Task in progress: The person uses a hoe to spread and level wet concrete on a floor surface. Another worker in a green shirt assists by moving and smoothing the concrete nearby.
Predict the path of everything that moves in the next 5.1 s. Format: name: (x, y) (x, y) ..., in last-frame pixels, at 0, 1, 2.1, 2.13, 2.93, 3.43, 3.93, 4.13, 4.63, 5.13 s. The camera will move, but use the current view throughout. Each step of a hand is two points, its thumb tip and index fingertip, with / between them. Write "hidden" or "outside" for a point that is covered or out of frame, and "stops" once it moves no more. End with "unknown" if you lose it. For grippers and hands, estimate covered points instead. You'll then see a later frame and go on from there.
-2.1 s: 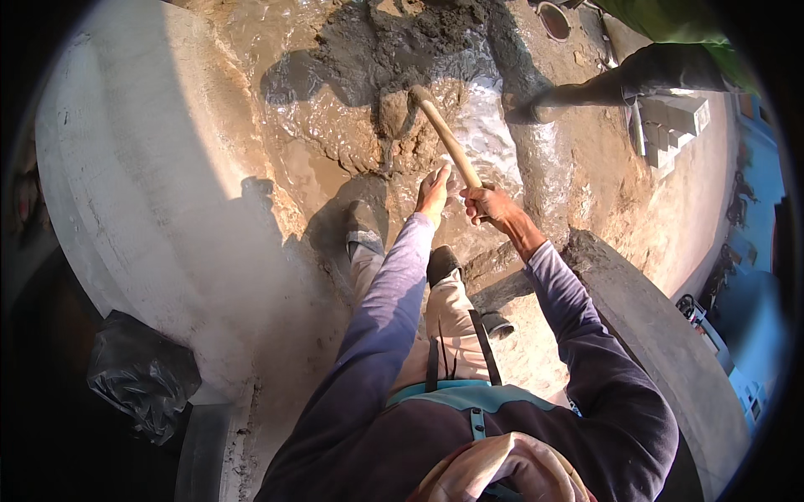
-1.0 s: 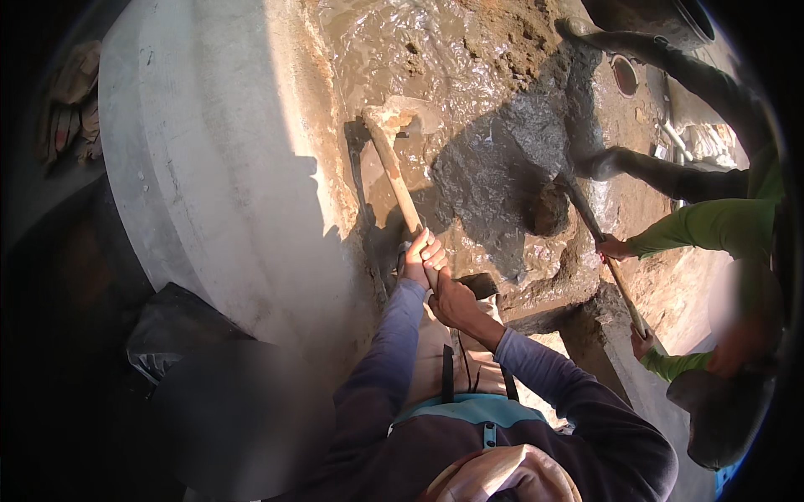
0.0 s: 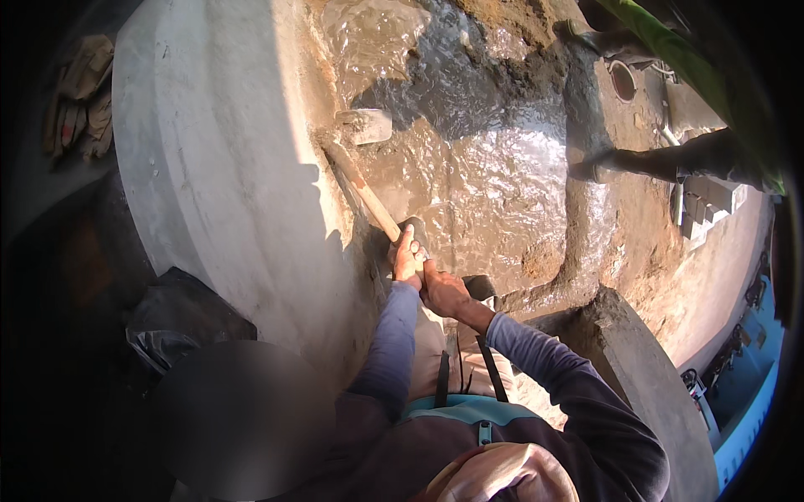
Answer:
hoe with wooden handle: (359, 183) outside (457, 66) (465, 69) (457, 234) (400, 65) outside outside (365, 32) (400, 143)
left hand: (407, 228)/(408, 240) (423, 233)/(409, 212) (438, 286)/(438, 282) (438, 288)/(438, 283) (491, 261)/(489, 272) (449, 155)/(442, 150) (423, 287)/(420, 278) (423, 290)/(420, 282) (419, 283)/(418, 277) (402, 202)/(421, 201)
right hand: (420, 289)/(430, 273) outside (465, 102)/(465, 108) (470, 110)/(468, 115) (502, 323)/(510, 314) (443, 215)/(457, 204) (330, 4)/(349, 3) (358, 41)/(377, 40) (376, 83)/(389, 86) (415, 214)/(427, 210)

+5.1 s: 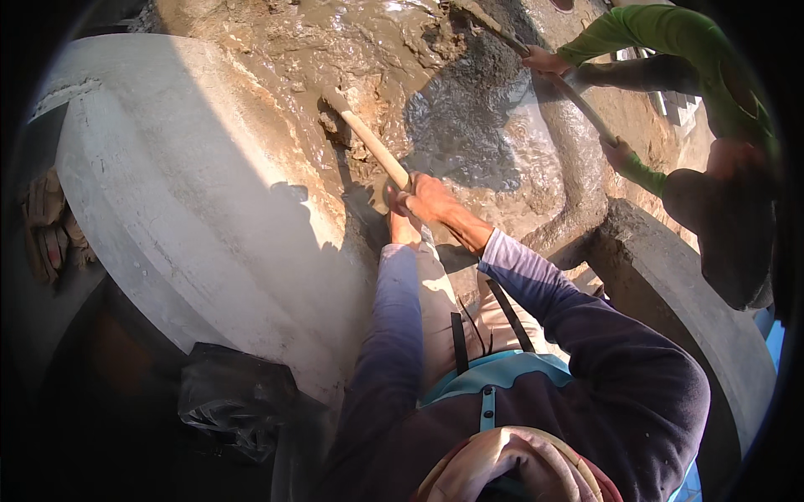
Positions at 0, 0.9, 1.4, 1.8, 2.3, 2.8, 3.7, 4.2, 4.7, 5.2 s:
hoe with wooden handle: (366, 136) (422, 201) (482, 214) (555, 224) (573, 282) (575, 284) (544, 275) (576, 271) hidden hidden
left hand: (389, 190)/(407, 182) (433, 195)/(436, 212) (494, 212)/(493, 229) (535, 234)/(527, 237) (371, 269)/(373, 270) (426, 256)/(425, 254) (418, 252)/(413, 249) (432, 259)/(432, 258) (448, 276)/(445, 274) (433, 278)/(432, 273)
right hand: (404, 197)/(415, 189) (476, 267)/(477, 253) (524, 296)/(529, 284) (563, 300)/(562, 302) (561, 315)/(564, 319) (565, 312)/(566, 315) (526, 311)/(528, 309) (573, 296)/(571, 290) (581, 288)/(579, 283) (584, 299)/(585, 295)

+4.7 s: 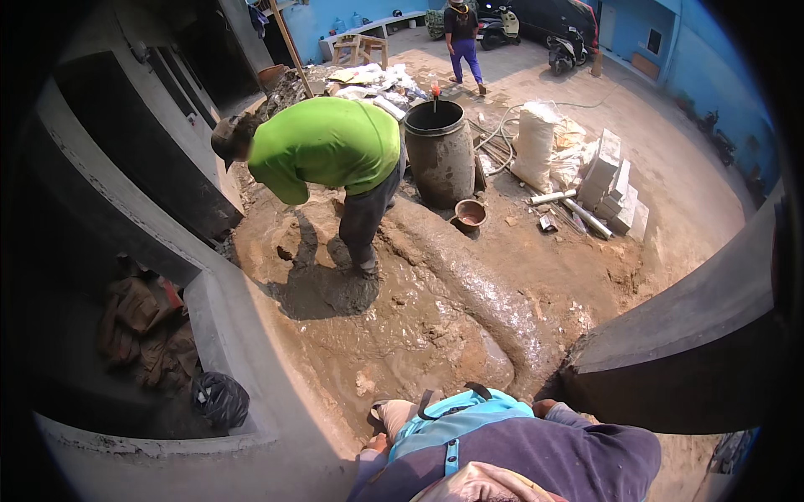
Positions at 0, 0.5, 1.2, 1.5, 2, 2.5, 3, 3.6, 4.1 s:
hoe with wooden handle: hidden hidden (517, 428) (518, 433) (514, 438) (510, 429) (519, 419) (439, 302) (437, 383)
left hand: (384, 431)/(386, 434) (370, 430)/(374, 431) (348, 419)/(351, 422) (364, 399)/(365, 403) (391, 367)/(388, 370) (361, 417)/(361, 422) (379, 451)/(383, 453) (422, 387)/(423, 390) (454, 392)/(451, 399)
right hand: (527, 418)/(529, 418) (526, 423)/(532, 422) (511, 452)/(514, 457) (506, 457)/(514, 456) (494, 461)/(504, 458) (500, 452)/(505, 453) (515, 437)/(517, 442) (454, 348)/(464, 344) (454, 439)/(463, 435)

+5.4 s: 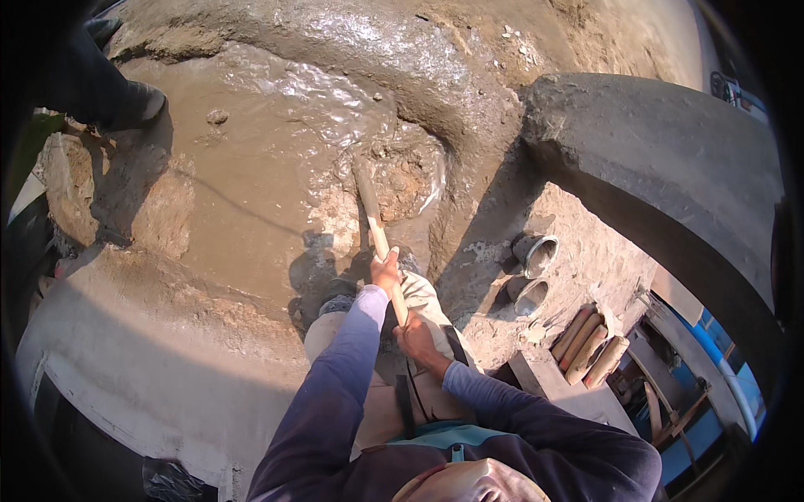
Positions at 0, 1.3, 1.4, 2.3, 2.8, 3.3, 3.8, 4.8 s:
hoe with wooden handle: (378, 232) (333, 160) (369, 108) (340, 56) (301, 89) (318, 64) (340, 56) (363, 49)
left hand: (397, 247)/(395, 258) (308, 309)/(309, 301) (303, 335)/(306, 328) (322, 355)/(327, 349) (241, 356)/(248, 346) (307, 356)/(314, 351) (228, 347)/(239, 336) (419, 346)/(421, 342)
right hand: (397, 331)/(407, 321) (409, 260)/(423, 244) (442, 196)/(454, 179) (345, 53)/(369, 57) (292, 81)/(305, 77) (328, 76)/(347, 72) (373, 63)/(391, 62) (407, 36)/(420, 34)

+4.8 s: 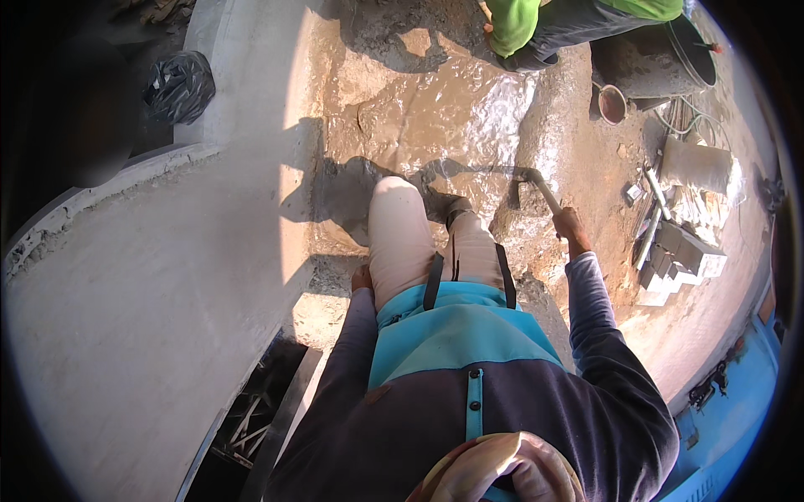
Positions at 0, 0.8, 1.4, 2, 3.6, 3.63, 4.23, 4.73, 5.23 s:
hoe with wooden handle: (545, 192) (374, 54) (380, 122) (375, 191) (404, 99) (407, 103) (369, 122) (371, 175) (376, 182)
left hand: (368, 263)/(366, 263) (339, 209)/(345, 211) (379, 132)/(390, 137) (394, 194)/(394, 205) (381, 177)/(389, 178) (388, 172)/(397, 174) (387, 135)/(385, 142) (387, 185)/(385, 191) (395, 191)/(396, 197)
right hand: (555, 214)/(557, 219) (391, 109)/(404, 102) (401, 174)/(408, 164) (422, 246)/(426, 242) (420, 150)/(425, 147) (421, 158)/(427, 153) (389, 201)/(397, 195) (386, 238)/(393, 233) (403, 244)/(411, 241)

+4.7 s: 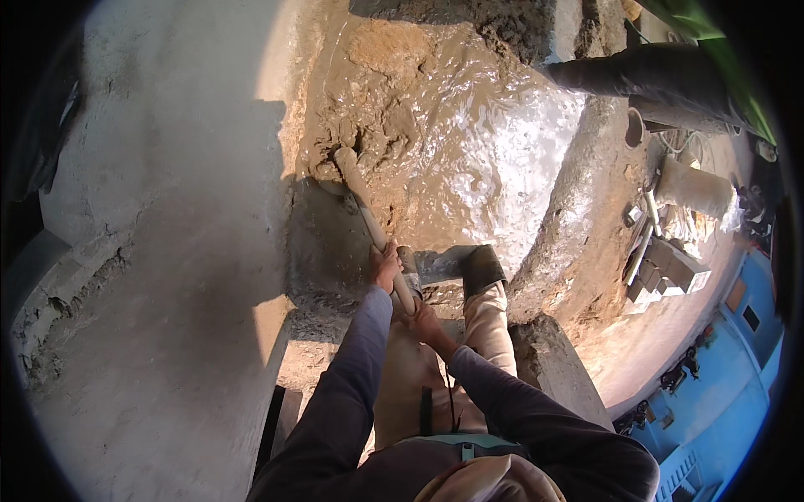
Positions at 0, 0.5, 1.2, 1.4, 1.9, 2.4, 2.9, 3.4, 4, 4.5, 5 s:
hoe with wooden handle: (369, 220) (377, 230) (422, 5) outside (455, 31) (445, 162) (430, 40) outside (411, 94) (421, 239) (427, 19)
left hand: (394, 235)/(392, 242) (405, 243)/(406, 250) (403, 226)/(401, 214) (360, 290)/(361, 287) (395, 190)/(399, 190) (463, 185)/(459, 192) (451, 126)/(439, 119) (352, 320)/(351, 318) (417, 169)/(425, 172) (448, 260)/(446, 266) (437, 174)/(426, 158)
right hand: (400, 312)/(407, 303) (427, 320)/(434, 312) (442, 113)/(453, 111) (445, 16)/(462, 23) (454, 104)/(469, 107) (460, 271)/(471, 270) (435, 183)/(450, 179) (400, 29)/(403, 34) (433, 175)/(448, 166) (446, 342)/(460, 334) (446, 123)/(456, 117)

